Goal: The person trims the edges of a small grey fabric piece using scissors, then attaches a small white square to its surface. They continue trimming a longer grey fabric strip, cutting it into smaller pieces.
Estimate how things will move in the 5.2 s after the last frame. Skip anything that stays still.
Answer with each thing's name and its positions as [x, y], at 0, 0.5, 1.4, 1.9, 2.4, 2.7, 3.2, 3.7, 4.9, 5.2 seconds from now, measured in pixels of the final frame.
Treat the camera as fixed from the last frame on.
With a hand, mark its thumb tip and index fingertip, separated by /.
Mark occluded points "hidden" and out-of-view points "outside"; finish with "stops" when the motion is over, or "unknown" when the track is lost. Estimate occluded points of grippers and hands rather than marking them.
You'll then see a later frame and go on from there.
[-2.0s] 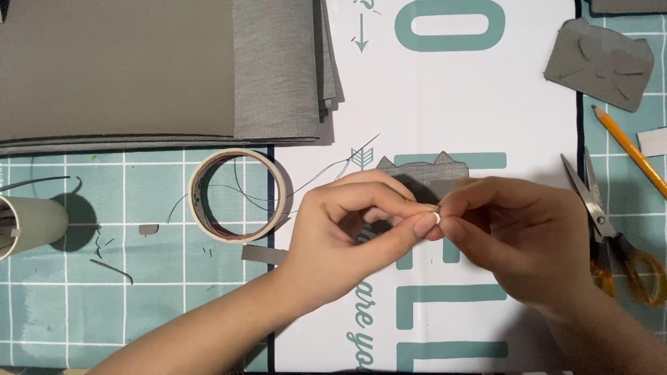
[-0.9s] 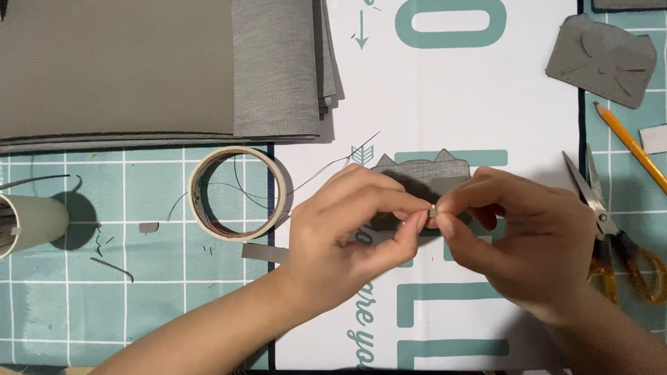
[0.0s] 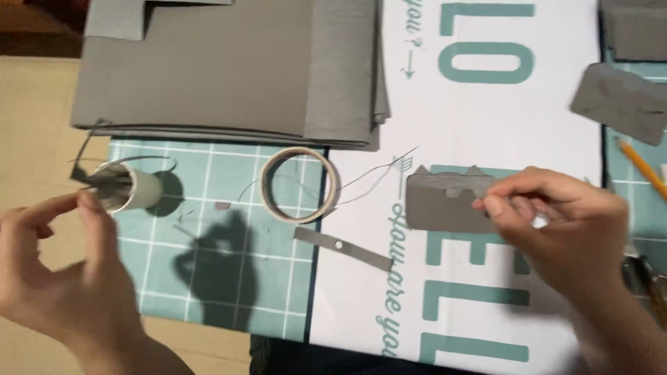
tiny grey fabric piece: [484, 202] [484, 201] [471, 224] [468, 205] [460, 210] [460, 211] [453, 211] [453, 211] [444, 209] [454, 205]
left hand: [90, 193]/[89, 205] [83, 189]/[83, 205] [460, 230]/[461, 239] [452, 205]/[453, 217] [452, 211]/[453, 215] [428, 212]/[426, 210] [426, 219]/[429, 206] [428, 212]/[422, 215] [426, 208]/[420, 210] [427, 191]/[432, 196]
right hand: [487, 195]/[489, 200] [496, 198]/[494, 207] [473, 229]/[484, 222] [473, 210]/[478, 209] [471, 214]/[468, 215] [469, 218]/[465, 217] [461, 213]/[459, 218] [461, 215]/[460, 221] [456, 212]/[479, 220] [457, 205]/[486, 228]

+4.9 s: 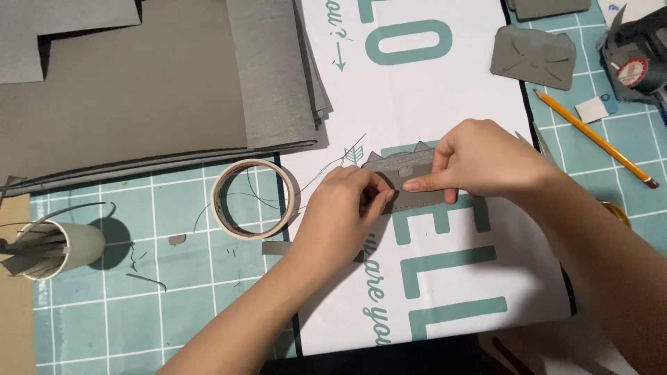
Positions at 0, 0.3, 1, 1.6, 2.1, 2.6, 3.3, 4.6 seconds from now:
long grey fabric strip with a hole: [283, 249] [283, 249] [283, 249] [283, 249] [283, 249] [283, 249] [283, 249] [324, 255]
left hand: [386, 192]/[382, 195] [383, 175]/[389, 179] [27, 245]/[15, 265] outside/[30, 290] [7, 248]/[10, 264] unknown
right hand: [415, 188]/[437, 191] [414, 182]/[445, 197] [526, 119]/[537, 155] [548, 111]/[555, 147] [549, 107]/[556, 147] [528, 120]/[548, 155] [433, 199]/[411, 192] [583, 241]/[612, 189]

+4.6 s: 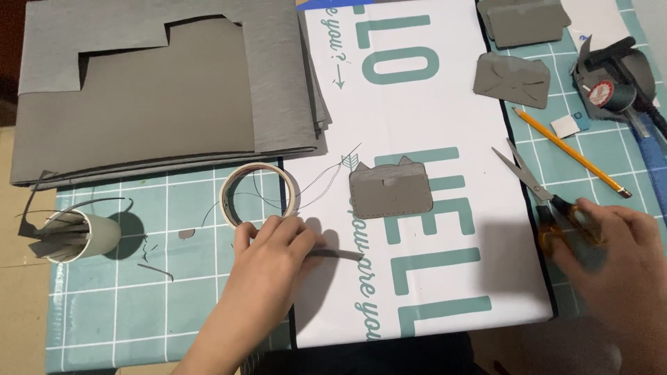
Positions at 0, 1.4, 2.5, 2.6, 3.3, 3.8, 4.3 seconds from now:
orange-handled scissors: [542, 194] [539, 220] [458, 214] [449, 220] [430, 199] [417, 224] [406, 245]
long grey fabric strip with a hole: [318, 252] [371, 193] [425, 246] [422, 244] [397, 192] [378, 149] [380, 148]
left hand: [310, 257]/[317, 244] [370, 178]/[378, 185] [409, 255]/[412, 256] [395, 224]/[406, 231] [403, 213]/[392, 214] [373, 187]/[373, 176] [376, 188]/[377, 179]
right hand: [561, 248]/[584, 199] [533, 287]/[565, 230] [464, 256]/[470, 229] [449, 265]/[465, 232] [422, 237]/[446, 214] [438, 265]/[425, 239] [419, 307]/[424, 266]

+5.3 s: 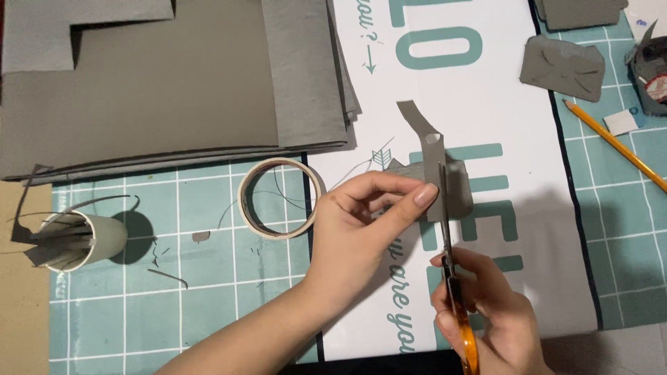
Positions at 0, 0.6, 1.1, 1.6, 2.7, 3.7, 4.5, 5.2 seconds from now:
orange-handled scissors: [449, 260] [452, 259] [454, 261] [453, 260] [454, 259] [455, 257] [453, 266] [494, 266]
long grey fabric strip with a hole: [432, 152] [430, 150] [432, 150] [431, 151] [427, 149] [425, 150] [416, 141] [428, 149]
right hand: [437, 309]/[446, 255] [443, 310]/[451, 256] [444, 311]/[450, 257] [445, 310]/[446, 256] [446, 305]/[452, 256] [446, 303]/[452, 258] [443, 321]/[441, 272] [480, 316]/[467, 277]

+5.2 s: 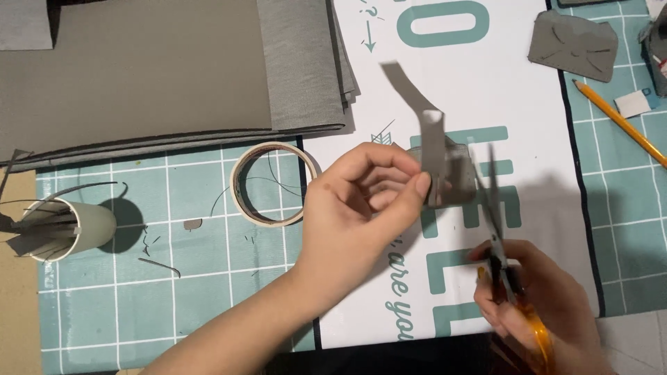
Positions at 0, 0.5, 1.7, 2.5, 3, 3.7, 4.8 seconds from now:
orange-handled scissors: [497, 252] [493, 254] [489, 253] [488, 252] [486, 250] [595, 207] [556, 159]
long grey fabric strip with a hole: [431, 127] [487, 179] [502, 181] [496, 178] [496, 178] [479, 187] [417, 144]
thin grey fabric sliver: hidden hidden hidden hidden hidden [467, 213] [462, 188]
left hand: [425, 183]/[420, 174] [445, 201]/[447, 183] [445, 204]/[448, 191] [447, 203]/[447, 187] [448, 203]/[450, 186] [456, 210]/[455, 194] [410, 164]/[404, 125]
right hand: [482, 303]/[469, 264] [493, 307]/[468, 273] [483, 302]/[463, 268] [483, 297]/[463, 267] [478, 293]/[463, 266] [477, 230]/[528, 202] [473, 178]/[501, 187]

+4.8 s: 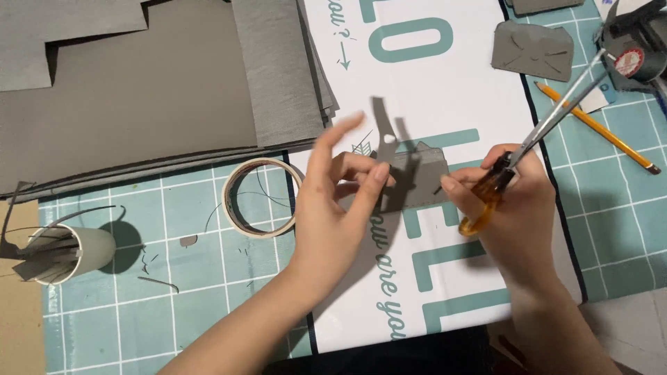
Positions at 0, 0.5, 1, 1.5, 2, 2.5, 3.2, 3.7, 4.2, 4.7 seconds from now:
orange-handled scissors: [517, 156] [473, 157] [469, 153] [501, 159] [469, 155] [537, 158] [467, 207] [422, 257] stops
long grey fabric strip with a hole: [387, 151] [394, 167] [404, 163] [408, 164] [405, 163] [388, 142] [397, 143] [384, 138] [389, 141] [390, 141]
thin grey fabric sliver: [439, 190] [431, 181] [428, 177] [433, 172] [428, 176] [432, 164] hidden hidden hidden hidden
left hand: [381, 170]/[374, 135] [376, 208]/[408, 186] [390, 207]/[427, 175] [394, 212]/[417, 178] [375, 216]/[412, 182] [378, 163]/[355, 132] [389, 172]/[387, 163] [378, 170]/[374, 162] [382, 173]/[379, 165] [382, 174]/[382, 167]
right hand: [446, 179]/[472, 186] [440, 177]/[466, 167] [437, 172]/[464, 161] [458, 158]/[494, 154] [441, 168]/[469, 154] [466, 160]/[501, 155] [417, 254]/[436, 229] [393, 299]/[408, 287] stops

